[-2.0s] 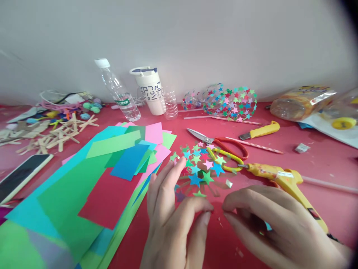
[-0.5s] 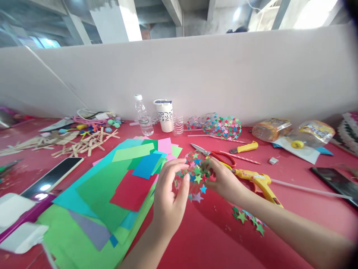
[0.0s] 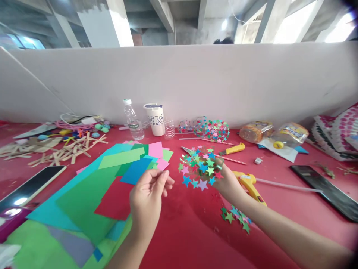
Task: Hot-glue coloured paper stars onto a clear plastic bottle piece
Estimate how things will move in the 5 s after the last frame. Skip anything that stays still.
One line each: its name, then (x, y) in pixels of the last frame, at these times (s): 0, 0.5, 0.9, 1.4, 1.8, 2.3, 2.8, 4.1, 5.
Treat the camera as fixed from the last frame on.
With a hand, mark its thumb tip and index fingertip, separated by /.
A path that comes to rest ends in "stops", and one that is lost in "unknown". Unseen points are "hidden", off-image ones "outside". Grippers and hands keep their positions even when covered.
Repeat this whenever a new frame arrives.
clear plastic bottle piece decorated with stars: (199, 168) (185, 180) (185, 187) (187, 187) (178, 172) stops
left hand: (166, 172)/(166, 180) (161, 170)/(167, 181) (165, 170)/(169, 179) (171, 175)/(174, 175) (161, 168)/(158, 169) (162, 165)/(160, 165) (150, 166)/(150, 172) (218, 208)/(224, 206) (227, 208)/(229, 221)
right hand: (207, 177)/(205, 169) (198, 193)/(193, 178) (210, 197)/(201, 181) (208, 179)/(205, 173) (200, 179)/(201, 172) (195, 166)/(192, 164) (199, 164)/(200, 161) (229, 210)/(225, 215) (240, 213)/(234, 212)

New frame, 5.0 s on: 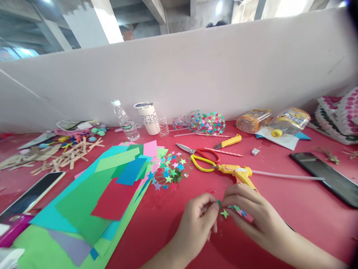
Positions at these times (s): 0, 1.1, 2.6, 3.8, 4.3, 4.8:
yellow hot glue gun: (239, 173) (238, 167) (247, 193) (248, 194) (250, 181) (239, 181)
small green paper star: (219, 203) (210, 194) (203, 188) (203, 188) (207, 190) (215, 200)
left hand: (218, 204)/(220, 216) (210, 196)/(209, 204) (204, 190)/(203, 198) (204, 190)/(203, 199) (207, 192)/(207, 201) (214, 201)/(214, 208)
right hand: (230, 208)/(223, 208) (243, 175)/(247, 180) (233, 198)/(240, 207) (232, 200)/(232, 203) (239, 195)/(241, 195) (241, 186)/(261, 201)

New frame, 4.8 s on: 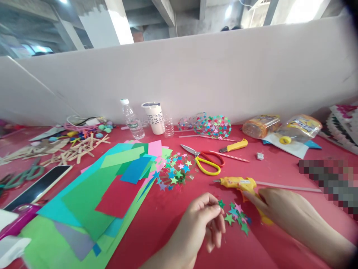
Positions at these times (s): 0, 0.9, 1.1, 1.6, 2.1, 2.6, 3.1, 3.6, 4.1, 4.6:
clear plastic bottle piece decorated with stars: (174, 172) (174, 172) (174, 172) (178, 169) (176, 169) (177, 170) (179, 169) (178, 169) (179, 167) (179, 165)
small green paper star: (221, 204) (199, 198) hidden hidden hidden hidden (185, 185) (185, 185) hidden hidden
left hand: (220, 205)/(219, 212) (196, 195)/(196, 210) (178, 185)/(182, 187) (176, 185)/(184, 180) (177, 187)/(186, 185) (178, 190)/(187, 185) (179, 191)/(187, 184) (177, 189)/(186, 184) (177, 186)/(183, 186) (176, 183)/(181, 183)
right hand: (247, 192)/(267, 209) (209, 198)/(203, 200) (201, 183)/(199, 184) (193, 186)/(192, 190) (193, 187)/(189, 188) (194, 185)/(190, 190) (191, 183)/(189, 188) (191, 184)/(188, 183) (195, 181)/(189, 180) (197, 171)/(189, 164)

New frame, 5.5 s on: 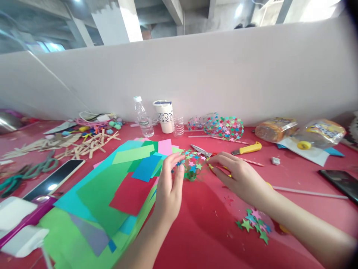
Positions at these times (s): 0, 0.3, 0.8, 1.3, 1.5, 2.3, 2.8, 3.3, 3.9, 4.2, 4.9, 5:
pink paper star: hidden hidden hidden hidden hidden hidden (246, 211) (246, 211) (247, 212) (246, 215) (249, 218) (251, 222)
left hand: (181, 166)/(181, 156) (177, 165)/(178, 158) (209, 191)/(206, 195) (251, 218)/(237, 236) (251, 229)/(238, 243) (241, 215)/(234, 229) (247, 232)/(249, 240) (239, 221)/(242, 230) (238, 221)/(243, 229) (239, 221)/(243, 225) (247, 215)/(247, 224) (249, 218)/(249, 227)
right hand: (216, 168)/(207, 165) (229, 167)/(221, 165) (268, 184)/(259, 179) (263, 214)/(264, 221) (257, 213)/(261, 222) (255, 215)/(255, 221) (252, 216)/(255, 222) (248, 212)/(251, 217) (249, 211)/(253, 219) (251, 211)/(254, 217) (256, 217)/(255, 222) (253, 215)/(257, 225)

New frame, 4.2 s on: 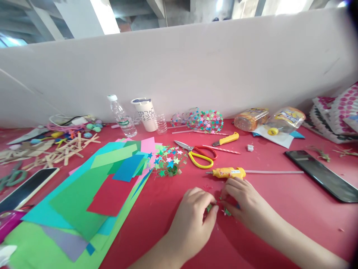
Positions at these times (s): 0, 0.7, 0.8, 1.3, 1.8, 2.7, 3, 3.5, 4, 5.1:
yellow hot glue gun: (232, 174) (232, 174) (232, 174) (236, 177) (237, 169) (238, 189) (238, 188) (238, 188) (238, 188) (238, 175)
pink paper star: (220, 200) (218, 202) (220, 206) (207, 190) (198, 183) (197, 183) (197, 183) (197, 183) (197, 183) (200, 192)
left hand: (212, 206)/(215, 209) (217, 200)/(218, 208) (219, 202)/(219, 210) (207, 192)/(205, 201) (198, 187)/(197, 194) (198, 185)/(197, 194) (198, 186)/(197, 195) (198, 186)/(197, 195) (198, 185)/(197, 195) (197, 196)/(197, 204)
right hand: (225, 196)/(226, 201) (224, 200)/(223, 205) (223, 199)/(225, 207) (237, 178)/(250, 186) (236, 181)/(235, 182) (226, 192)/(220, 193) (226, 192)/(218, 189) (226, 193)/(218, 187) (226, 193)/(217, 189) (237, 179)/(256, 194)

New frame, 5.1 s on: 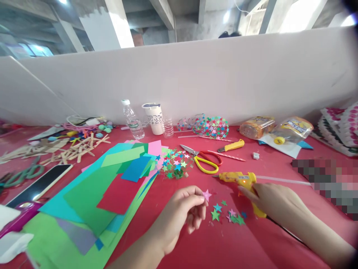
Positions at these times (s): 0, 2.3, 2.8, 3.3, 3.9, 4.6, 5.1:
yellow hot glue gun: (243, 182) (239, 176) stops
pink paper star: (207, 195) (180, 184) (178, 181) (178, 178) (178, 182) (178, 172) (178, 179)
left hand: (203, 199)/(203, 207) (169, 188)/(178, 179) (171, 183)/(178, 177) (170, 182)/(176, 181) (170, 183)/(174, 184) (166, 173)/(165, 161) (167, 175)/(168, 157)

